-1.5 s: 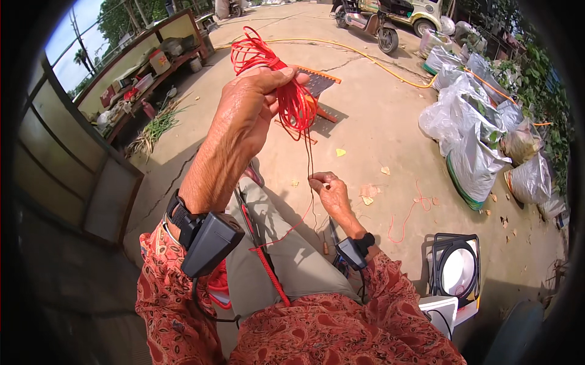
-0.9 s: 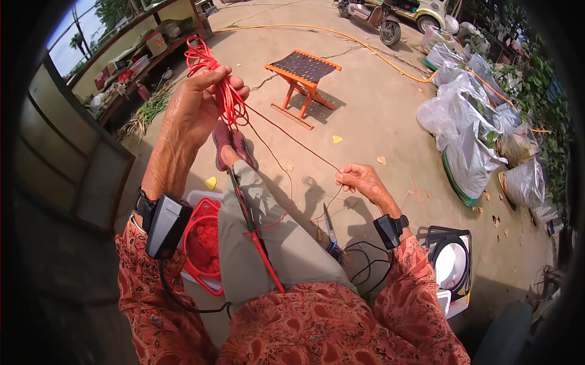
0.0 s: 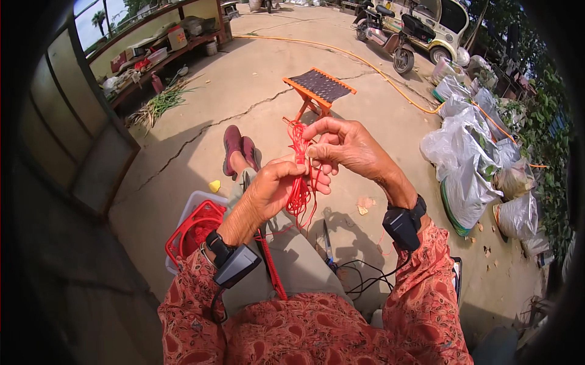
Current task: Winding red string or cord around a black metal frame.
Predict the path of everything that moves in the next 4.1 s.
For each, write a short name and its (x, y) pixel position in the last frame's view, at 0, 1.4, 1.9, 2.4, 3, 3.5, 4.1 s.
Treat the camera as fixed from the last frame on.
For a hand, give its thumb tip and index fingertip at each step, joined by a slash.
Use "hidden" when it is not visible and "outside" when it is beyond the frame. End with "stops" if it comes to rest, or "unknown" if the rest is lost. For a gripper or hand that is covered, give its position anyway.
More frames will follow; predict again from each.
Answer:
bundle of red cord: (300, 169) (250, 175) (286, 194) (290, 196) (292, 204) (295, 205) (303, 208)
left hand: (305, 163)/(323, 165) (256, 161)/(265, 169) (294, 186)/(306, 188) (300, 201)/(308, 202) (306, 213)/(308, 207) (305, 211)/(308, 213) (313, 223)/(313, 224)
right hand: (313, 146)/(310, 142) (315, 213)/(316, 211) (306, 186)/(307, 174) (308, 180)/(311, 171) (304, 204)/(300, 198) (309, 207)/(311, 204) (317, 217)/(317, 214)

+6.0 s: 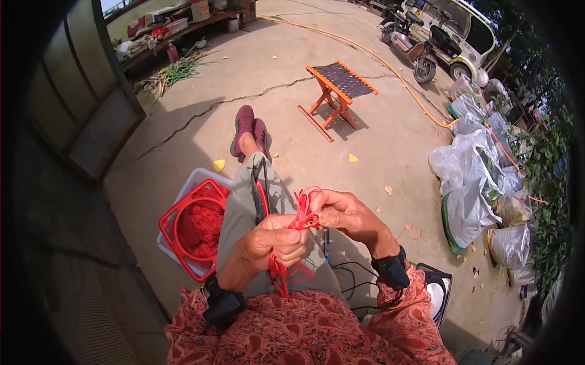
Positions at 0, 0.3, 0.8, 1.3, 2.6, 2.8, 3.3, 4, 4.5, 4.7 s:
bundle of red cord: (298, 224) (297, 222) (302, 236) (300, 240) (290, 232) (290, 231) (293, 223) (283, 217) stops
left hand: (296, 234)/(303, 240) (293, 222)/(302, 234) (290, 244)/(299, 261) (289, 254)/(296, 273) (287, 239)/(298, 256) (293, 238)/(302, 257) (298, 234)/(303, 247) (287, 227)/(287, 231) (283, 224)/(284, 233) (283, 224)/(286, 233)
right hand: (319, 219)/(313, 217) (320, 217)/(313, 217) (322, 224)/(309, 221) (321, 232)/(313, 230) (308, 230)/(304, 227) (310, 229)/(306, 225) (308, 230)/(306, 226) (299, 230)/(296, 226) (295, 243)/(296, 238) (297, 240)/(299, 236)

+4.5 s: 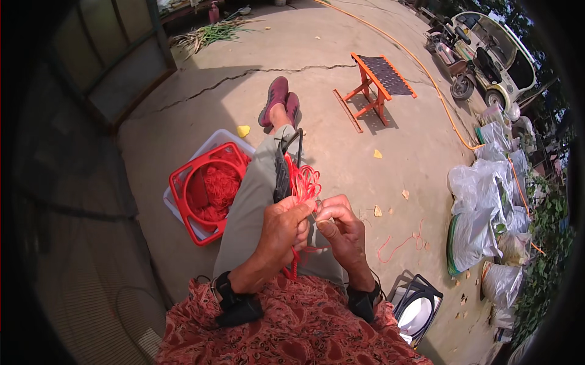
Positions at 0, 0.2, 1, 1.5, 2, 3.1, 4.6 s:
bundle of red cord: (304, 192) (308, 194) (310, 195) (313, 186) (317, 187) (330, 196) (302, 185)
left hand: (310, 202)/(309, 212) (310, 202)/(311, 212) (306, 193)/(313, 211) (310, 196)/(317, 212) (316, 199)/(315, 209) (324, 206)/(332, 214) (304, 174)/(321, 194)
right hand: (319, 225)/(320, 219) (321, 222)/(323, 218) (321, 216)/(326, 210) (321, 211)/(329, 205) (327, 210)/(330, 203) (350, 205)/(343, 202) (356, 150)/(345, 160)

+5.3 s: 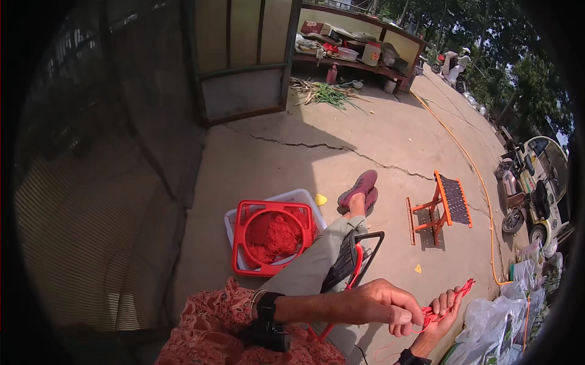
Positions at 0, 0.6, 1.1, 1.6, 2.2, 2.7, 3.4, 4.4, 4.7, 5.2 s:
bundle of red cord: (444, 306) (406, 309) (399, 311) (396, 312) (395, 312) (394, 312) (393, 312) (400, 314) (418, 317) (373, 295)
black metal frame partly wrapped in red cord: (351, 274) (351, 274) (351, 274) (351, 274) (351, 274) (351, 274) (351, 274) (351, 274) (351, 274) (346, 285)
right hand: (462, 293)/(458, 289) (428, 295)/(424, 291) (416, 301)/(412, 298) (415, 303)/(411, 300) (414, 303)/(408, 300) (412, 302)/(407, 299) (411, 302)/(405, 300) (419, 306)/(411, 300) (440, 305)/(433, 301) (370, 293)/(361, 289)

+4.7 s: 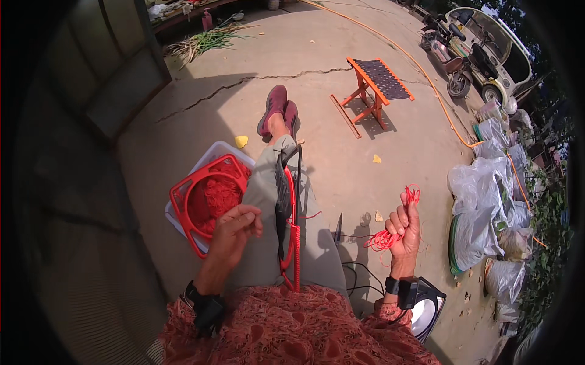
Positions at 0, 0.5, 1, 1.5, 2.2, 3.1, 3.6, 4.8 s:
bundle of red cord: (397, 224) (330, 221) (334, 219) (323, 208) (341, 209) (310, 225) (283, 227) (263, 200)
left hand: (251, 215)/(259, 212) (283, 227)/(288, 224) (285, 219)/(294, 220) (279, 214)/(286, 217) (267, 184)/(278, 171) (268, 200)/(244, 183) (270, 201)/(248, 186) (275, 210)/(240, 160)
right hand: (415, 202)/(405, 200) (325, 221)/(315, 219) (328, 212)/(323, 220) (319, 200)/(315, 202) (344, 200)/(334, 197) (296, 204)/(293, 207) (287, 237)/(287, 234) (279, 212)/(276, 197)

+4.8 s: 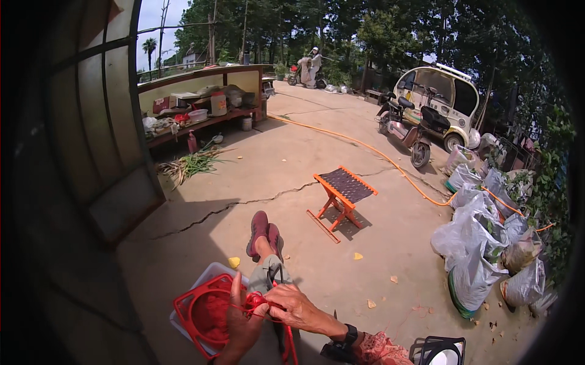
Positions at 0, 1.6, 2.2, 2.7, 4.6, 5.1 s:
bundle of red cord: (257, 302) (317, 291) (318, 297) (346, 258) (302, 309) (300, 311)
left hand: (267, 308)/(236, 275) (311, 299)/(318, 299) (309, 307)/(316, 309) (278, 300)/(286, 294) (284, 319)/(291, 321) (285, 322)/(294, 321)
right hand: (271, 310)/(267, 300) (333, 293)/(322, 295) (319, 302)/(313, 307) (344, 266)/(341, 273) (296, 319)/(298, 320) (299, 322)/(302, 323)

